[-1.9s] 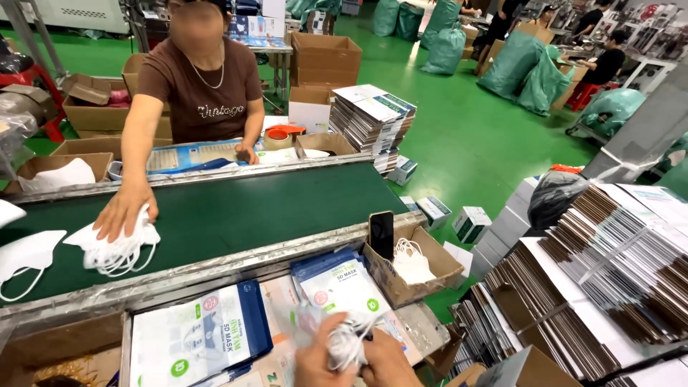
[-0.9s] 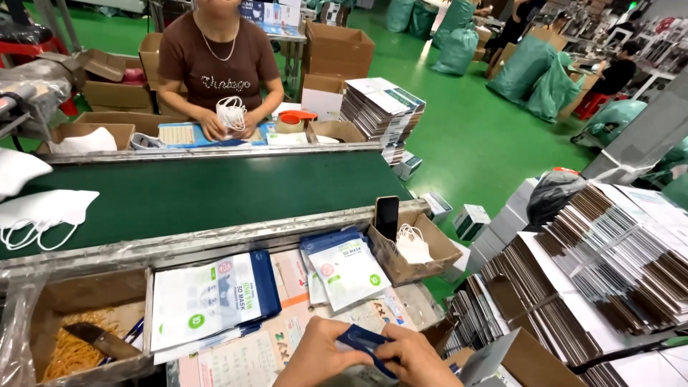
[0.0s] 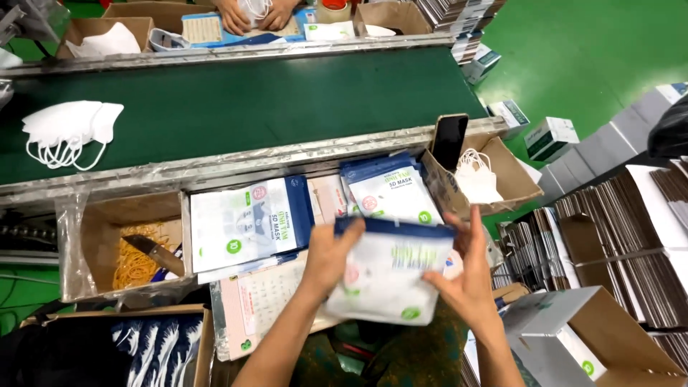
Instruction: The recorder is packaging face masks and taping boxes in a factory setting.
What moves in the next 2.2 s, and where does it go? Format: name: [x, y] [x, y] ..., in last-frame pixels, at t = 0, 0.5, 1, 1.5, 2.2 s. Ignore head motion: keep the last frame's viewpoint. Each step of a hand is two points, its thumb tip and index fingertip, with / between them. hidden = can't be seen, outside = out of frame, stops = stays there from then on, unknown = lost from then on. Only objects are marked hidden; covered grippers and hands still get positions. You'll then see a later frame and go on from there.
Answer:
white and blue mask pouch: [387, 269] [381, 202] [400, 258] [388, 234] [490, 299]
stack of filled mask pouches: [389, 191] [378, 194] [400, 235] [389, 213] [469, 282]
left hand: [364, 221]/[365, 218] [375, 197]/[359, 190] [379, 269]/[351, 191] [379, 252]/[342, 191] [469, 282]/[464, 231]
right hand: [418, 269]/[464, 208] [392, 207]/[418, 183] [399, 267]/[441, 202] [392, 251]/[407, 218] [487, 281]/[479, 265]

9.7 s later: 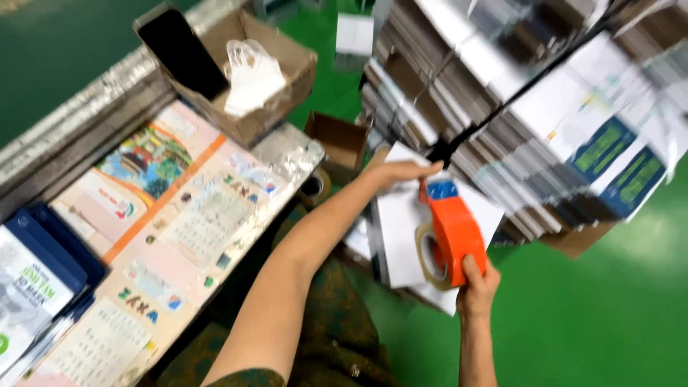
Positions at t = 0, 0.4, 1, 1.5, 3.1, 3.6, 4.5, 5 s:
white and blue cardboard box: [414, 239] [418, 228] [408, 233] [416, 235] [384, 103] [293, 12] stops
orange tape dispenser: [451, 234] [455, 227] [443, 243] [443, 238] hidden hidden [455, 249] [467, 242]
white and blue cardboard box: [478, 213] [478, 213] [478, 213] [478, 213] [478, 213] [422, 214] [452, 164] [425, 207]
left hand: [439, 167]/[426, 185] [443, 171]/[432, 178] [410, 172]/[400, 176] [399, 193]/[393, 177] [381, 149]/[402, 108] [393, 236]/[402, 218] [422, 174]/[413, 171] [473, 174]/[461, 139]
right hand: [470, 259]/[467, 246] [474, 247]/[469, 236] [463, 252]/[459, 246] [461, 239]/[457, 240] unknown

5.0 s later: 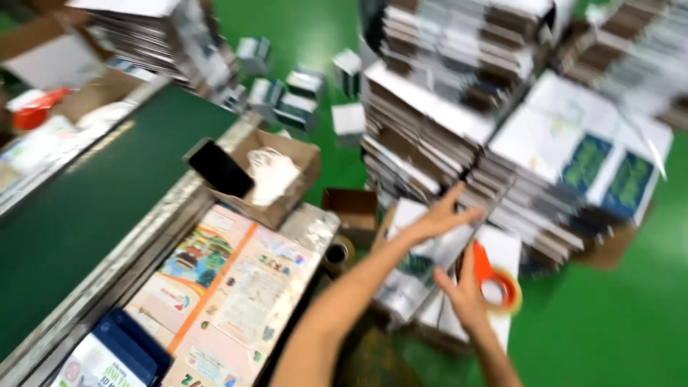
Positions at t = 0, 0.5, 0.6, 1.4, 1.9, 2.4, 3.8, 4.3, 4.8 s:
orange tape dispenser: [490, 279] [480, 249] hidden hidden hidden hidden [440, 236] [437, 234] [444, 237]
white and blue cardboard box: [441, 253] [452, 266] [441, 266] [439, 280] [437, 276] stops
left hand: [476, 214]/[459, 187] [447, 202]/[446, 170] [434, 209]/[435, 177] [429, 313]/[410, 263] [424, 272]/[382, 224] [418, 244]/[406, 213] [381, 220]/[399, 221] [393, 225]/[402, 223] [404, 244]/[397, 229]
right hand: [443, 270]/[467, 238] [493, 278]/[516, 254] [514, 275]/[540, 248] [440, 273]/[427, 246] [460, 281]/[460, 265] [513, 274]/[497, 263] [459, 228]/[452, 231] [446, 221]/[445, 228] [450, 226]/[452, 234]

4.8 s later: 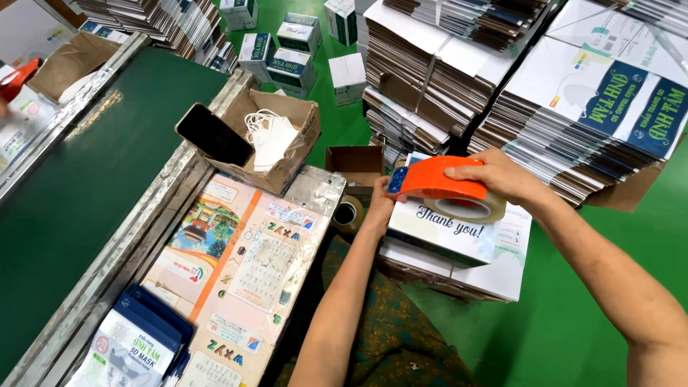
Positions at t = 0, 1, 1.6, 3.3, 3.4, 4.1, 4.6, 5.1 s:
orange tape dispenser: [446, 185] [599, 269] [494, 208] hidden hidden hidden hidden hidden
white and blue cardboard box: [443, 220] [442, 215] [440, 197] hidden hidden [426, 215] stops
stack of white masks: hidden hidden hidden outside outside [289, 285] [225, 274] [252, 303]
left hand: [406, 196]/[397, 182] [392, 210]/[396, 178] [404, 241]/[424, 182] [16, 327]/outside [37, 317]/outside [163, 349]/[185, 311] [254, 308]/[230, 287] [248, 322]/[210, 302]
right hand: [452, 172]/[455, 180] [617, 265]/[621, 267] [476, 223]/[482, 211] unknown

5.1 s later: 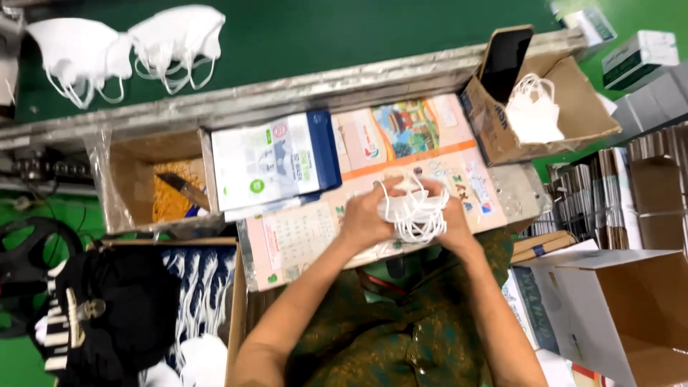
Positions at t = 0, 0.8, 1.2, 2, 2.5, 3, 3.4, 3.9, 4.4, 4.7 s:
stack of white masks: [415, 210] [409, 228] [411, 171] [386, 191] [432, 185] hidden hidden hidden hidden hidden
white and blue mask pouch: [275, 159] [275, 159] [271, 161] [398, 177] [431, 217] [440, 220] [449, 214] [423, 180] [412, 140] [407, 137]
stack of white masks: hidden hidden hidden hidden hidden hidden [150, 25] [150, 25] [138, 34] [203, 23]
left hand: [407, 220]/[401, 180] [399, 230]/[419, 196] [329, 142]/[314, 128] [399, 180]/[382, 132] [436, 207]/[437, 182] [442, 207]/[440, 196] [460, 202]/[456, 195] [406, 140]/[397, 157] [224, 59]/outside [228, 57]/[220, 50]
right hand: [409, 219]/[415, 183] [392, 219]/[397, 173] [397, 188]/[417, 160] [409, 193]/[411, 171] [442, 213]/[439, 202] [447, 216]/[446, 210] [461, 204]/[472, 201] [474, 182]/[483, 169] [429, 163]/[452, 129] [420, 163]/[430, 141]

